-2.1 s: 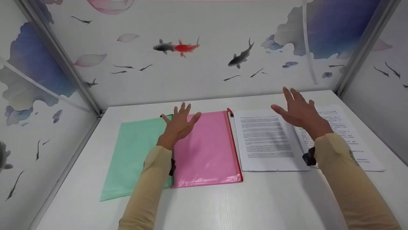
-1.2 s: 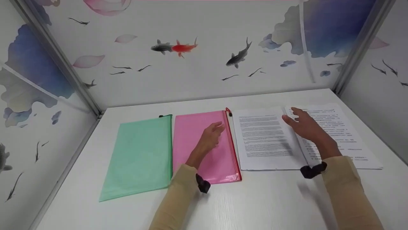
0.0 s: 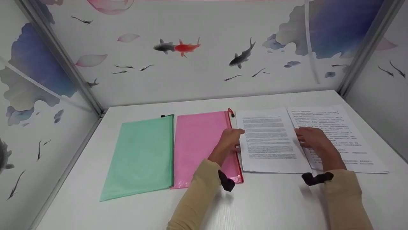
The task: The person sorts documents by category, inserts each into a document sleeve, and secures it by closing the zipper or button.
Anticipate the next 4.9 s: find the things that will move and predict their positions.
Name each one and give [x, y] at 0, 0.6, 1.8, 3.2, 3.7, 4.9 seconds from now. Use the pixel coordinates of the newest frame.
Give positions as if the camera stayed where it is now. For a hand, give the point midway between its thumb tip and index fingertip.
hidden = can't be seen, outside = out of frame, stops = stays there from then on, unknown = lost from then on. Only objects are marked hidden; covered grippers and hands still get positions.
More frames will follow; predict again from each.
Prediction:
pink zipper document sleeve: [204, 148] [204, 148] [204, 148] [204, 148] [202, 146] [197, 141]
document with English text: [268, 139] [269, 141] [283, 125] [277, 127] [273, 125] [262, 122]
left hand: [247, 132] [242, 135] [230, 139] [234, 143] [230, 136] [223, 128]
right hand: [298, 130] [294, 136] [312, 123] [304, 124] [300, 121] [288, 118]

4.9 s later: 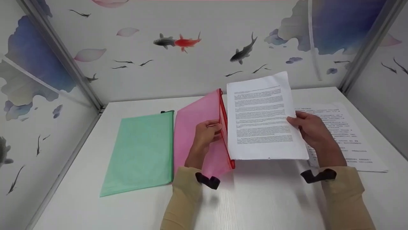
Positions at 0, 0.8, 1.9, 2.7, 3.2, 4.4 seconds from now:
document with English text: [263, 119] [258, 124] [250, 126] [245, 127] [243, 129] [234, 132]
right hand: [289, 114] [284, 116] [272, 118] [263, 120] [258, 122] [237, 126]

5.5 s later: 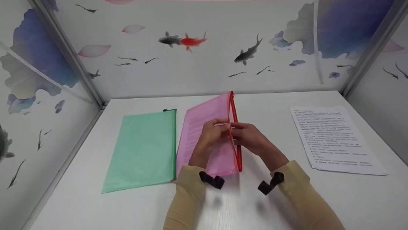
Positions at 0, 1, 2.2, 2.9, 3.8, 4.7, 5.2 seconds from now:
pink zipper document sleeve: [201, 135] [201, 135] [203, 137] [208, 139] stops
left hand: [233, 124] [231, 124] [233, 127] [241, 140] [245, 123] [248, 111] [246, 111]
right hand: [230, 127] [237, 106] [237, 91] [237, 96] stops

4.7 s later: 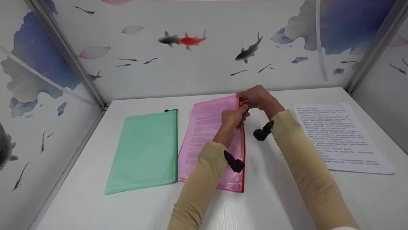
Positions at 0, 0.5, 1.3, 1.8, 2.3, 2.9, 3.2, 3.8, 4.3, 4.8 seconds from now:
pink zipper document sleeve: [212, 137] [211, 137] [211, 135] [212, 136] [214, 136] [212, 137] [214, 137] [214, 135] [217, 132] [217, 130]
document with English text: [208, 137] [207, 137] [208, 136] [208, 137] [210, 137] [209, 136] [211, 135] [213, 134] [215, 132] [216, 130]
left hand: [250, 110] [248, 111] [245, 114] [243, 118] [244, 123] [241, 131] [242, 137] [242, 145] [242, 152] [240, 159]
right hand: [241, 98] [239, 97] [239, 92] [238, 92] [240, 91] [240, 91] [241, 90] [243, 88] [246, 84] [246, 83]

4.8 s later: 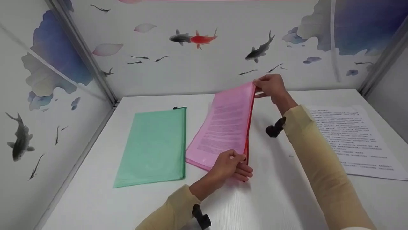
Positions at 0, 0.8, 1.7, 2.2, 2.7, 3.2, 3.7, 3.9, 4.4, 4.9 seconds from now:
pink zipper document sleeve: [225, 128] [232, 126] [236, 127] [235, 129] [234, 132] [231, 135] stops
document with English text: [224, 129] [231, 126] [235, 127] [234, 129] [233, 131] [230, 134] stops
left hand: [248, 159] [251, 173] [257, 198] [255, 201] [250, 186] [236, 173] [207, 155] [198, 149] [187, 142] [186, 137]
right hand: [256, 83] [265, 77] [270, 75] [269, 79] [271, 85] [271, 98] [287, 100] [299, 103] [338, 117] [369, 132]

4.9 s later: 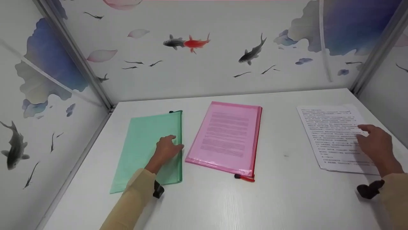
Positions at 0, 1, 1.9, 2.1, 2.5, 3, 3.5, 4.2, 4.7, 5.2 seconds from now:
green zipper document sleeve: [149, 149] [149, 149] [147, 148] [145, 147] [142, 145] [141, 143] [140, 142] [143, 140] [172, 132] [188, 126]
document with Chinese text: [340, 137] [340, 137] [338, 139] [336, 138] [332, 134] [327, 128] [322, 121] [301, 112] [290, 100] [310, 88]
left hand: [182, 140] [182, 143] [177, 143] [177, 138] [174, 135] [168, 131] [167, 129] [169, 127] [192, 125] [207, 121]
right hand: [361, 130] [374, 143] [371, 145] [370, 145] [369, 142] [363, 137] [359, 132] [336, 123] stops

